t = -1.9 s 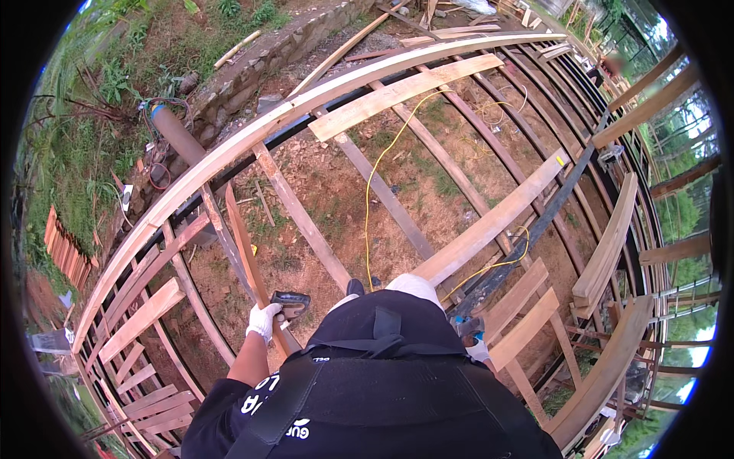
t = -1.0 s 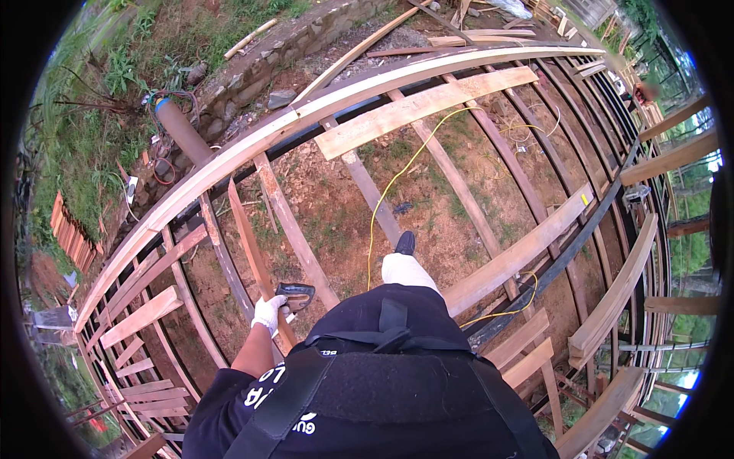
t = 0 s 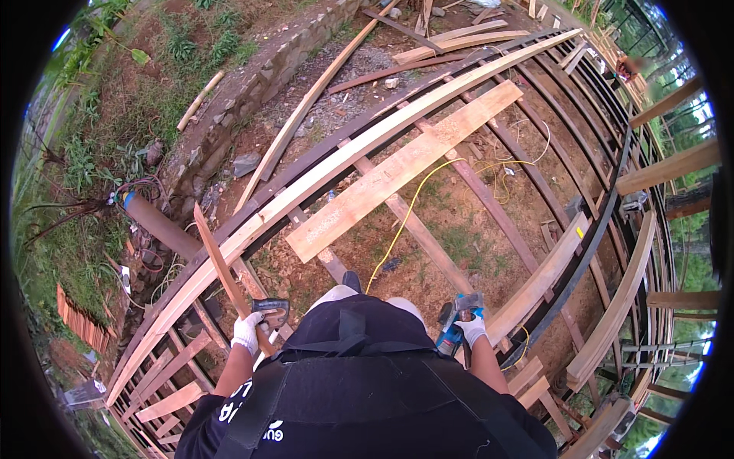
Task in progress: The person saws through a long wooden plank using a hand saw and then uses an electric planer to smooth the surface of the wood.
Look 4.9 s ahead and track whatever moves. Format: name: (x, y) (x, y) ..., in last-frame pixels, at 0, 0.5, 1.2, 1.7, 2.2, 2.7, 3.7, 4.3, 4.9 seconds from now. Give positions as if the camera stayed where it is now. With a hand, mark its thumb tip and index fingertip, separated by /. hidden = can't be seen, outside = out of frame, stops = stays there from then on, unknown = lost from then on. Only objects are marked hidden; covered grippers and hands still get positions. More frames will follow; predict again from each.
pointed reddish wooden stick: (231, 285) (218, 195) (238, 96) (262, 59) (281, 39) (311, 41) (294, 60) (348, 53) (399, 76)
hand saw with black handle: (270, 308) (255, 209) (271, 97) (284, 58) (299, 44) (329, 49) (320, 53) (346, 61) (366, 73)
blue electric planer: (460, 321) (426, 258) (422, 141) (399, 137) (391, 111) (441, 118) (449, 126) stops
wooden-handled hatchet: (468, 306) (424, 258) (425, 141) (406, 142) (402, 120) (448, 123) (434, 126) (424, 122) (406, 115)
left hand: (260, 314)/(257, 314) (244, 211)/(243, 211) (263, 98)/(261, 100) (275, 57)/(274, 57) (292, 41)/(291, 40) (325, 43)/(327, 43) (313, 52)/(311, 51) (343, 57)/(345, 56) (367, 69)/(372, 71)
right hand: (451, 326)/(466, 317) (408, 270)/(423, 270) (408, 151)/(419, 155) (384, 140)/(401, 152) (385, 116)/(399, 128) (435, 122)/(445, 127) (427, 123)/(437, 128) (414, 120)/(422, 126) (357, 74)/(372, 76)

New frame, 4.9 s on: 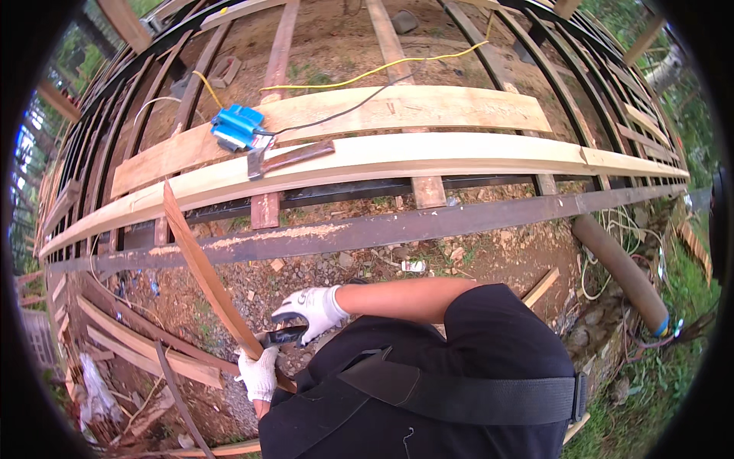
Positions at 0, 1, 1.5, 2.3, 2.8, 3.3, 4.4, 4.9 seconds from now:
pointed reddish wooden stick: (224, 308) (533, 173) (522, 147) (502, 153) (502, 153) (502, 153) (490, 138) (487, 148)
hand saw with black handle: (281, 337) (552, 344) (615, 280) (596, 182) (624, 235) (567, 338) (611, 217) (601, 198)
white saw blade guard strip: hidden (528, 327) (594, 260) (533, 134) (528, 86) (560, 244) (612, 387) (612, 387)
left hand: (273, 348)/(264, 339) (578, 210)/(569, 179) (558, 160)/(550, 149) (568, 119)/(569, 130) (533, 93)/(522, 90) (591, 250)/(588, 249) (573, 159)/(564, 145) (570, 157)/(563, 145)
right hand: (305, 345)/(273, 317) (553, 356)/(554, 355) (605, 309)/(606, 307) (618, 224)/(612, 223) (626, 270)/(623, 270) (561, 339)/(559, 342) (612, 255)/(612, 251) (605, 235)/(606, 230)

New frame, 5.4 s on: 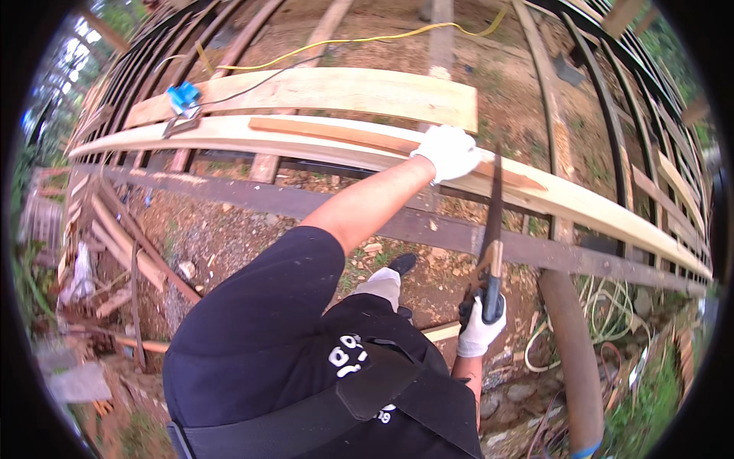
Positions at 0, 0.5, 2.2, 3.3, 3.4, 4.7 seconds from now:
pointed reddish wooden stick: (404, 146) (393, 151) (390, 153) (404, 147) (402, 148) (399, 144)
hand saw with black handle: (493, 235) (485, 247) (492, 202) (509, 191) (503, 205) (495, 213)
left hand: (473, 153)/(462, 153) (484, 161)/(461, 150) (472, 185)/(468, 167) (489, 151)/(478, 153) stops
right hand: (473, 296)/(484, 289) (464, 299)/(472, 297) (470, 256)/(475, 254) (485, 239)/(491, 241) (480, 257)/(486, 257) (473, 263)/(478, 266)

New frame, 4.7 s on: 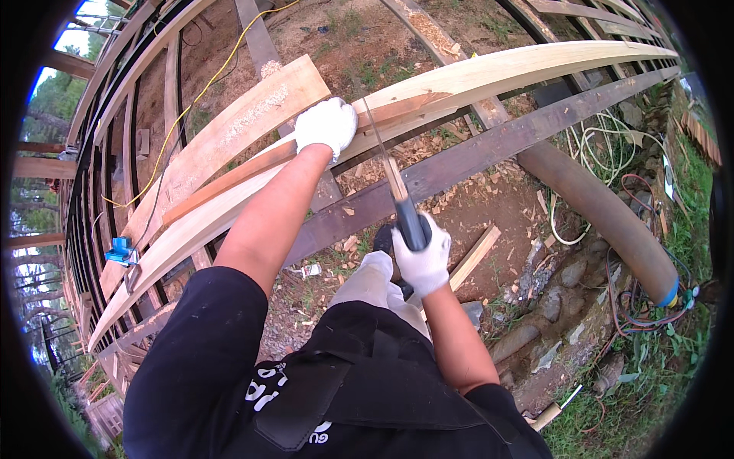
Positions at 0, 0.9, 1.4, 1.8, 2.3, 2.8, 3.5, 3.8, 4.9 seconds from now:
hand saw with black handle: (388, 163) (392, 182) (410, 233) (407, 224) (404, 228) (394, 187) (398, 178) (365, 113) (412, 215)
right hand: (398, 230)/(407, 227) (398, 247)/(406, 237) (410, 295)/(418, 278) (412, 289)/(417, 274) (413, 299)/(421, 279) (404, 265)/(411, 251) (409, 251)/(418, 242) (380, 184)/(391, 180) (419, 287)/(426, 277)

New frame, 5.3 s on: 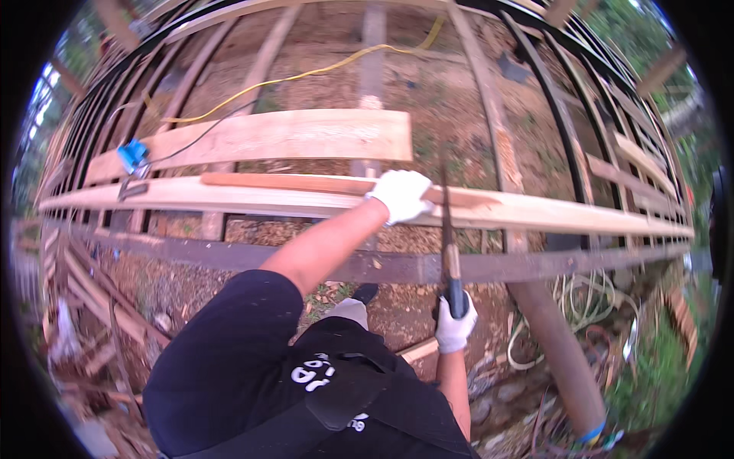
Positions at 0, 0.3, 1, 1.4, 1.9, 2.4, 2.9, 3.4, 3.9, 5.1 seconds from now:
pointed reddish wooden stick: (356, 187) (331, 191) (327, 216) (334, 213) (332, 215) (325, 223) (328, 221) (327, 221) (327, 221) (322, 235)
hand saw with black handle: (448, 235) (472, 227) (422, 188) (456, 213) (463, 218) (442, 199) (420, 173) (407, 159) (396, 155) (476, 197)
left hand: (438, 207)/(429, 193) (438, 201)/(430, 190) (372, 163)/(365, 173) (374, 159)/(368, 171) (376, 159)/(370, 172) (383, 157)/(377, 168) (384, 157)/(376, 166) (380, 158)/(374, 167) stops
right hand: (446, 297)/(452, 296) (476, 293)/(489, 281) (455, 232)/(457, 226) (491, 257)/(492, 249) (499, 260)/(498, 252) (483, 242)/(485, 236) (465, 220)/(468, 219) (448, 207)/(450, 204) (455, 204)/(457, 202) (515, 224)/(512, 216)

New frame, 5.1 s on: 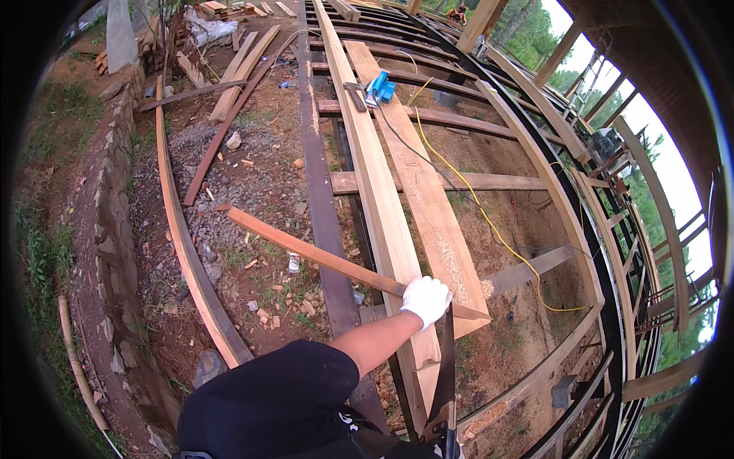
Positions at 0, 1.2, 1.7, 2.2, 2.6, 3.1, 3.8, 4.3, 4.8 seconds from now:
pointed reddish wooden stick: (365, 275) (368, 278) (360, 290) (366, 292) (354, 272) (353, 278) (349, 254) (346, 250) (373, 253)
hand saw with black handle: (447, 390) (460, 321) (465, 363) (453, 387) (428, 375) (435, 360) (420, 311) (422, 279) (433, 296)
left hand: (450, 296)/(439, 298) (454, 297)/(443, 299) (454, 297)/(444, 298) (440, 314)/(432, 297) (380, 287)/(375, 268) (393, 283)/(391, 270) (381, 269)/(379, 261) (379, 269)/(376, 263) (417, 282)/(417, 269)
right hand: (439, 432)/(444, 427) (453, 370)/(455, 370) (460, 414)/(464, 412) (438, 436)/(444, 430) (415, 421)/(421, 418) (414, 415)/(421, 413) (407, 358)/(412, 358) (404, 323)/(408, 328) (411, 334)/(415, 335)

